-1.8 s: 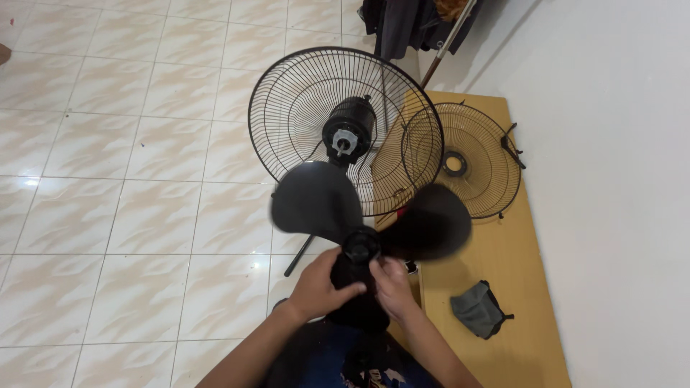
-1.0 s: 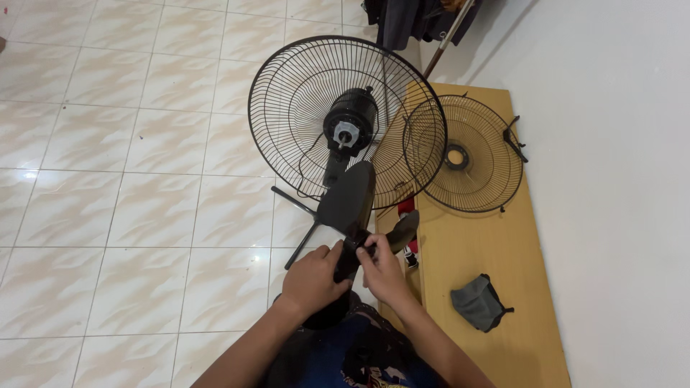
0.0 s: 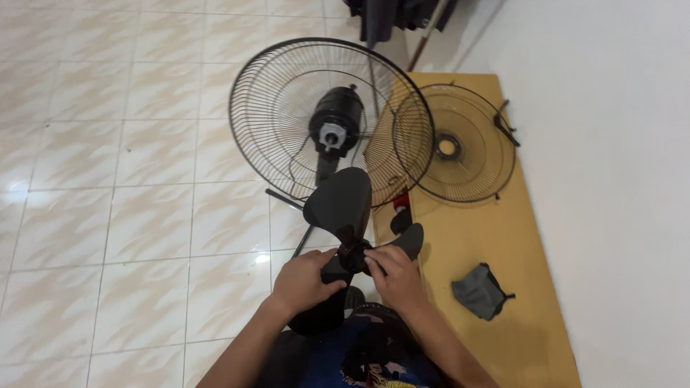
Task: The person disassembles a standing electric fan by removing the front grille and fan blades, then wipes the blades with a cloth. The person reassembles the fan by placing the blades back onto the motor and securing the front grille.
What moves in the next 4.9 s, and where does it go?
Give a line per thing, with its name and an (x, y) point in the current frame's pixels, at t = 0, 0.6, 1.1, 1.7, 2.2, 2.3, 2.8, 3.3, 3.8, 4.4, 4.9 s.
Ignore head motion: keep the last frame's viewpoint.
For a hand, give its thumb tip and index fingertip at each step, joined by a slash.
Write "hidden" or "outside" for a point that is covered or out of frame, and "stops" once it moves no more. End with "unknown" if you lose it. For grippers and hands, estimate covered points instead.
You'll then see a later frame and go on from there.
black three-blade fan propeller: (354, 255) (426, 258) (453, 264) (466, 295) (499, 300) (506, 300) (505, 297) (484, 280) (452, 269) stops
grey cloth: (480, 292) (480, 292) (480, 292) (480, 292) outside outside (551, 372) (551, 372) (551, 372) hidden hidden
left hand: (343, 284)/(338, 250) (372, 282)/(380, 266) (379, 287)/(392, 276) (364, 289)/(367, 287) (397, 288)/(398, 288) (403, 288)/(404, 288) (417, 291)/(414, 269) (376, 280)/(375, 257) (316, 272)/(318, 247) (262, 247)/(266, 225) (299, 188)/(296, 154)
right hand: (366, 259)/(366, 249) (410, 272)/(407, 265) (455, 306)/(446, 286) (502, 305)/(464, 295) (541, 363)/(534, 364) (539, 365)/(544, 368) (494, 340)/(508, 340) (491, 312)/(509, 313) (348, 259)/(349, 254) (314, 220)/(317, 215) (324, 188)/(330, 171)

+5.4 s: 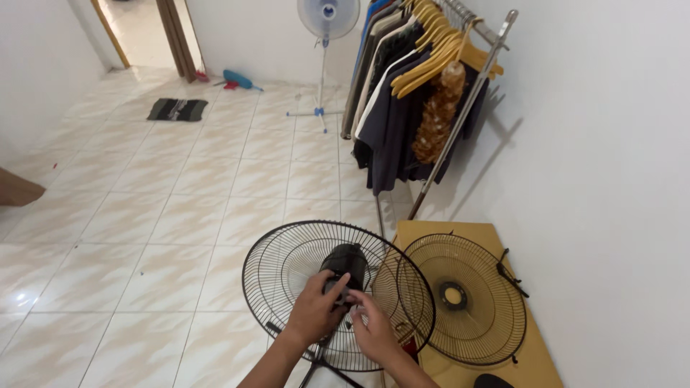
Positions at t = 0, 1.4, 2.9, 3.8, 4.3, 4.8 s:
white plastic lock nut: (344, 294) (357, 297) (359, 304) (356, 297) (351, 296) (350, 292)
black rear wire grille with perforated hub: (339, 294) (353, 295) (353, 299) (351, 295) stops
left hand: (343, 310)/(347, 275) (356, 314)/(365, 295) (366, 314)/(356, 295) (355, 310)/(366, 298) (365, 300)/(345, 288) (348, 309)/(362, 296)
right hand: (353, 310)/(350, 291) (416, 274)/(433, 262) (414, 280)/(433, 265) (410, 281)/(428, 263) stops

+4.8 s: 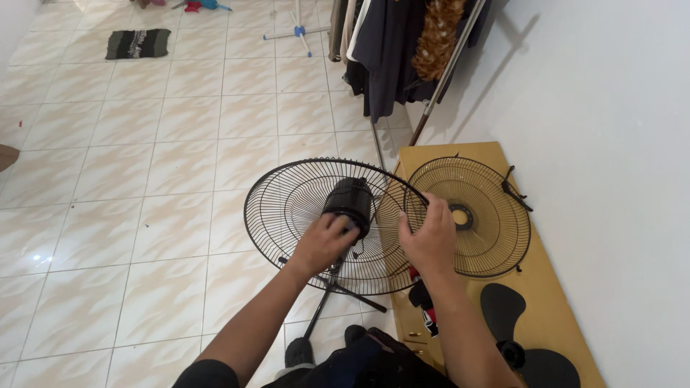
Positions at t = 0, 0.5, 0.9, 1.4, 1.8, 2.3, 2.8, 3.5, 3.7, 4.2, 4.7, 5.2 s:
white plastic lock nut: (344, 225) (345, 231) (344, 230) (344, 229) (345, 230) (347, 234) (344, 243) (343, 249) (337, 251) (322, 274) (301, 273) (337, 306)
black rear wire grille with perforated hub: (342, 225) (342, 229) (341, 226) (344, 226) (344, 227) (347, 227) (349, 229) (348, 229) (324, 219) stops
left hand: (343, 242)/(356, 228) (342, 246)/(360, 231) (355, 241)/(335, 215) (351, 233)/(332, 227) (353, 253)/(349, 230) (349, 259)/(335, 234) (345, 284)/(326, 276) (330, 238)/(337, 239) (325, 253)/(329, 251) (313, 280)/(315, 267) (289, 272)/(300, 253) (312, 293)/(324, 279)
right hand: (403, 213)/(424, 194) (403, 215)/(425, 197) (402, 215)/(424, 195) (404, 215)/(427, 197) (406, 214)/(427, 197) (408, 216)/(429, 198) (410, 216)/(432, 198) (406, 222)/(432, 195) (410, 234)/(442, 212) (323, 273)/(321, 266) (303, 269)/(306, 258) (338, 312)/(346, 301)

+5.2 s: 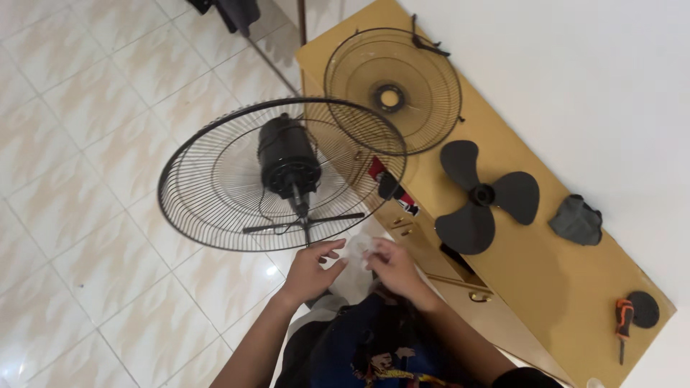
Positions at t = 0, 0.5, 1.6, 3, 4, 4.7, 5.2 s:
white plastic lock nut: (360, 248) (458, 223) (457, 196) stops
black rear wire grille with perforated hub: (285, 175) (285, 175) (285, 175) (328, 181) (342, 200) (380, 202) (419, 198)
left hand: (344, 260)/(345, 240) (432, 269)/(428, 255) (476, 281)/(465, 268) (254, 244)/(243, 242) (261, 262)/(270, 249) (327, 229)/(382, 207) (415, 234)/(421, 190)
right hand: (367, 255)/(366, 240) (470, 226)/(464, 224) (474, 221)/(469, 221) (431, 163)/(413, 170) (437, 173)/(424, 173) (463, 193)/(443, 198) (450, 219)/(446, 208)

